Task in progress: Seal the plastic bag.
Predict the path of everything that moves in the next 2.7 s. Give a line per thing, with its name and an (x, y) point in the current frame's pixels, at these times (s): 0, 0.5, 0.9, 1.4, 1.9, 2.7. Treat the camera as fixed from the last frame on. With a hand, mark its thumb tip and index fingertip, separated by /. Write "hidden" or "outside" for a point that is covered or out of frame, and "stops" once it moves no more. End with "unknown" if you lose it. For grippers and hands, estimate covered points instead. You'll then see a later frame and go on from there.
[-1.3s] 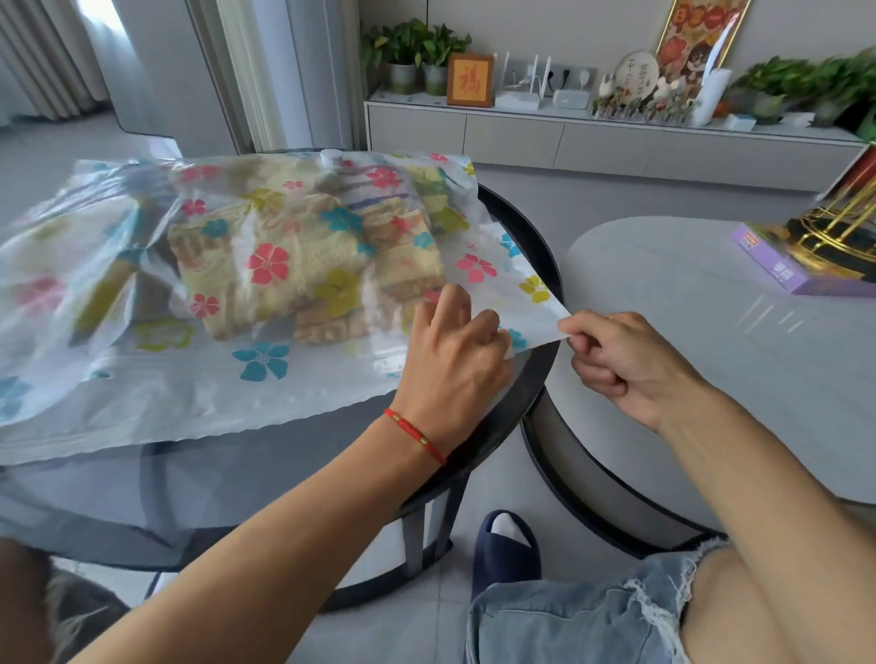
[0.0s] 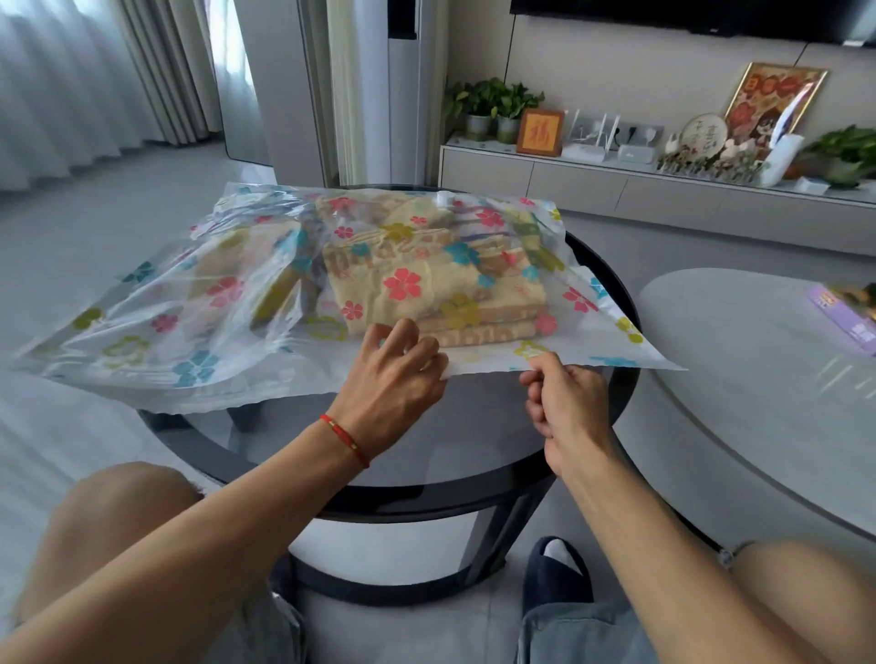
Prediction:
left hand: (435, 360)/(426, 365) (368, 363)/(357, 366) (325, 366)/(318, 361) (262, 381)/(264, 369) (186, 386)/(194, 374) (39, 415)/(45, 391)
right hand: (533, 361)/(525, 382) (413, 342)/(396, 391) (405, 367)/(390, 394) (325, 358)/(315, 390) (300, 375)/(294, 401) (302, 380)/(293, 407)

